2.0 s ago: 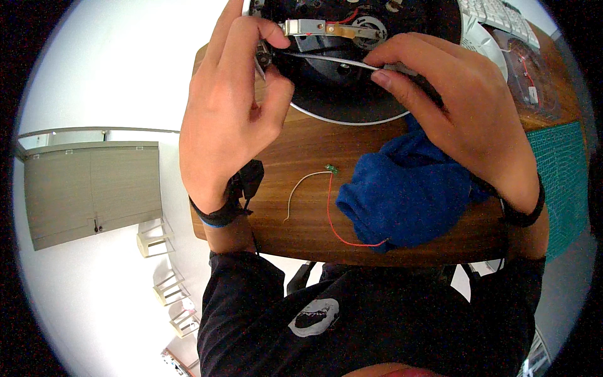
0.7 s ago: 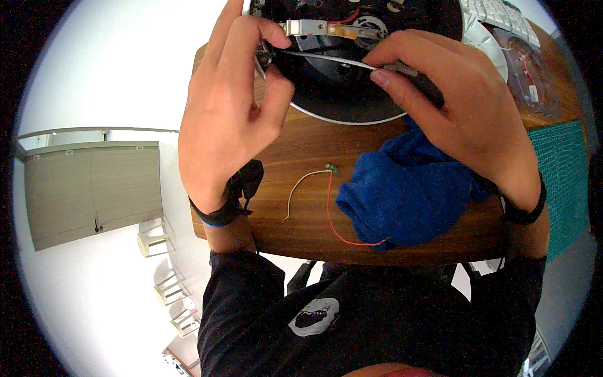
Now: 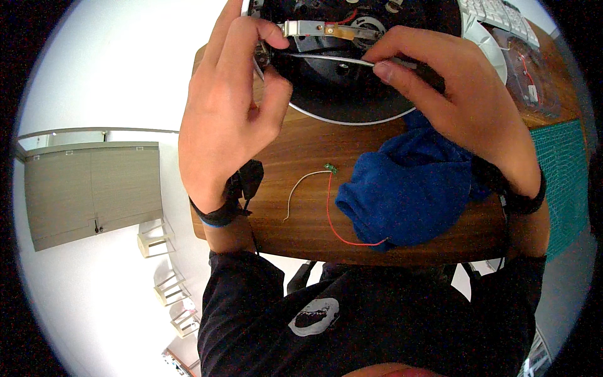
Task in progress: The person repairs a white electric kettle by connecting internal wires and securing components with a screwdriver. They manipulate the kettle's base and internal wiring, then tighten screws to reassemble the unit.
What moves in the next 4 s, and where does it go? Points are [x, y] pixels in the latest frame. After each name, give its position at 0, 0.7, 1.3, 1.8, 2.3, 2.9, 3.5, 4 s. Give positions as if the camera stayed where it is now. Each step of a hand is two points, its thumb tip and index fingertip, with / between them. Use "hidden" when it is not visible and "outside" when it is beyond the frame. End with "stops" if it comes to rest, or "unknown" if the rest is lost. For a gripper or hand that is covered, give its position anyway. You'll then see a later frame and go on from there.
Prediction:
white floral rice cooker (kettle): [353, 47] [350, 46] [352, 47] [350, 47] [349, 44] [345, 36] [362, 22] [363, 7]
screwdriver with gray and black handle: [377, 65] [376, 71] [378, 73] [374, 69] [407, 138] [361, 161] [381, 147] [381, 147]
metal switch lever assembly with red wire: [320, 29] [318, 28] [321, 28] [319, 29] [318, 24] [319, 22] [331, 27] [333, 21]
left hand: [281, 78]/[281, 26] [266, 82]/[267, 32] [274, 83]/[272, 6] [282, 80]/[285, 19] [271, 74]/[268, 21] [282, 66]/[267, 35] [334, 91]/outside [336, 90]/[293, 5]
right hand: [382, 75]/[378, 61] [385, 84]/[372, 58] [384, 87]/[370, 60] [385, 75]/[376, 66] [416, 144]/[410, 121] [393, 160]/[384, 153] [335, 85]/[301, 49] [316, 63]/[323, 60]

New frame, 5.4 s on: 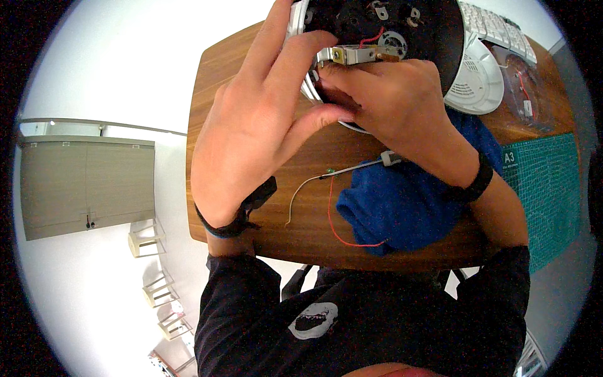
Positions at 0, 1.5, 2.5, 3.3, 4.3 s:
metal switch lever assembly with red wire: [354, 55] [359, 54] [363, 54] [360, 51] [391, 106]
left hand: [352, 111]/[320, 38] [356, 112]/[331, 37] [357, 113]/[324, 43] [356, 111]/[331, 38] [367, 129]/[366, 98]
right hand: [332, 90]/[337, 83] [336, 91]/[339, 81] [336, 93]/[338, 79] [338, 92]/[332, 78] [453, 157]/[455, 147]

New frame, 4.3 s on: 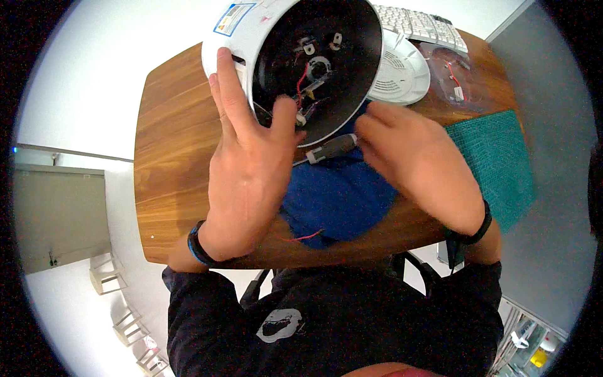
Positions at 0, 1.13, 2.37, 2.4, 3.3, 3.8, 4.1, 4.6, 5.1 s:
white floral rice cooker (kettle): [294, 58] [307, 76] [291, 52] [289, 52] [274, 59] [272, 60] [277, 60] [274, 59] [273, 56]
metal switch lever assembly with red wire: [306, 108] hidden [287, 117] [285, 115] [278, 93] [302, 93] [303, 96] [319, 107] [293, 96]
left hand: [286, 133]/[281, 104] [313, 132]/[346, 75] [259, 105]/[286, 51] [254, 103]/[278, 48] [227, 102]/[235, 25] [229, 107]/[227, 31] [242, 99]/[233, 38] [271, 102]/[264, 55] [270, 110]/[271, 69]
right hand: [371, 146]/[373, 137] [443, 92]/[445, 88] [319, 131]/[305, 108] [319, 132]/[305, 109] [284, 143]/[266, 116] [297, 127]/[310, 97] [292, 135]/[307, 103] [307, 131]/[314, 99] [324, 92]/[325, 74]

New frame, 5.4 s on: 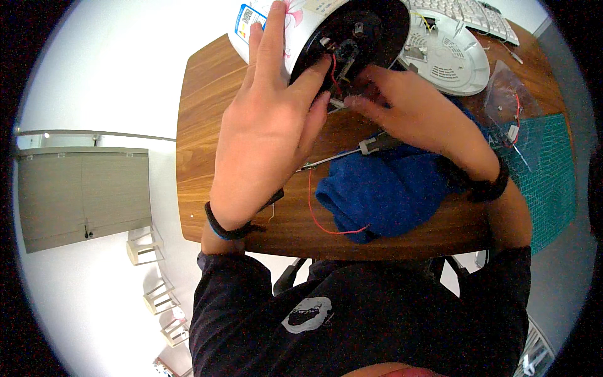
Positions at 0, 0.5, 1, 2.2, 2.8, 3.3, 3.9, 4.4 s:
white floral rice cooker (kettle): [318, 40] [321, 37] [325, 36] [296, 35] [300, 37] [298, 27] stops
metal switch lever assembly with red wire: [340, 83] [336, 82] [350, 80] [374, 49] [370, 45] [360, 42] [342, 67] [342, 67]
left hand: [319, 98]/[328, 57] [307, 94]/[318, 60] [308, 86]/[317, 56] [308, 107]/[324, 72] [313, 83]/outside [299, 80]/outside [296, 83]/outside [301, 86]/[280, 3]
right hand: [355, 99]/[362, 86] [340, 91]/[349, 79] [357, 76]/[361, 64] [367, 51]/[366, 53] [357, 51]/[363, 38] [343, 46]/[347, 37] [357, 31]/[362, 22] [351, 24]/[359, 18]

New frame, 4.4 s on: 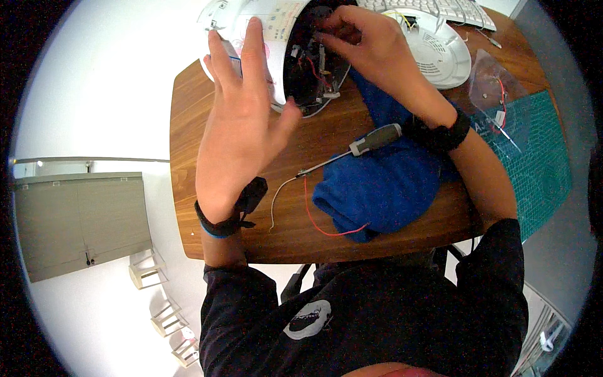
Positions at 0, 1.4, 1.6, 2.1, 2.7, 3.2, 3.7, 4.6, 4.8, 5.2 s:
white floral rice cooker (kettle): [280, 45] [274, 41] [290, 46] [290, 45] [267, 49] [268, 70] [266, 73] [273, 67] [276, 62] [283, 54]
left hand: [286, 98]/[259, 21] [294, 99]/[276, 28] [248, 68]/[223, 29] [217, 58]/[225, 41] [218, 54]/[214, 57] [222, 78]/[210, 54] [201, 75]/[203, 60] [207, 112]/[196, 60] [229, 110]/[206, 49] [225, 76]/[216, 48]
right hand: [327, 34]/[335, 26] [337, 25]/[337, 14] [348, 12]/[342, 8] [347, 38]/[338, 27] [358, 94]/[351, 78] [328, 81]/[325, 33] [322, 95]/[315, 42] [352, 79]/[338, 51] [353, 65]/[341, 47] [352, 56]/[342, 43]

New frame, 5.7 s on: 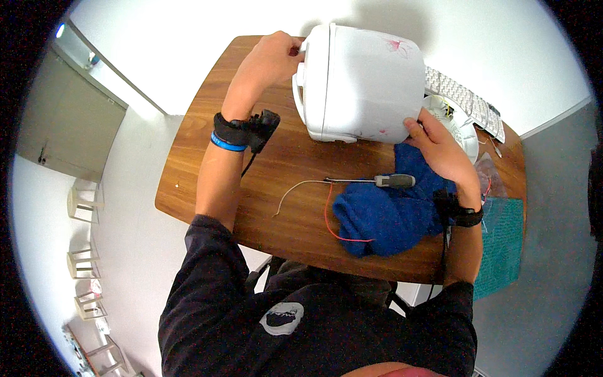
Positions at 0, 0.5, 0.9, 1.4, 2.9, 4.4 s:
white floral rice cooker (kettle): [361, 84] [372, 82] [360, 85] [354, 82] [326, 71] [323, 72]
left hand: [305, 53]/[301, 51] [250, 63]/[246, 54] [326, 57]/[322, 25] [317, 85]/[309, 54] [283, 36]/[286, 46] [287, 37]/[282, 51]
right hand: [407, 121]/[399, 108] [400, 121]/[396, 113] [389, 127]/[386, 121] [369, 136]/[362, 127] [365, 95]/[367, 82] [362, 111]/[372, 94]

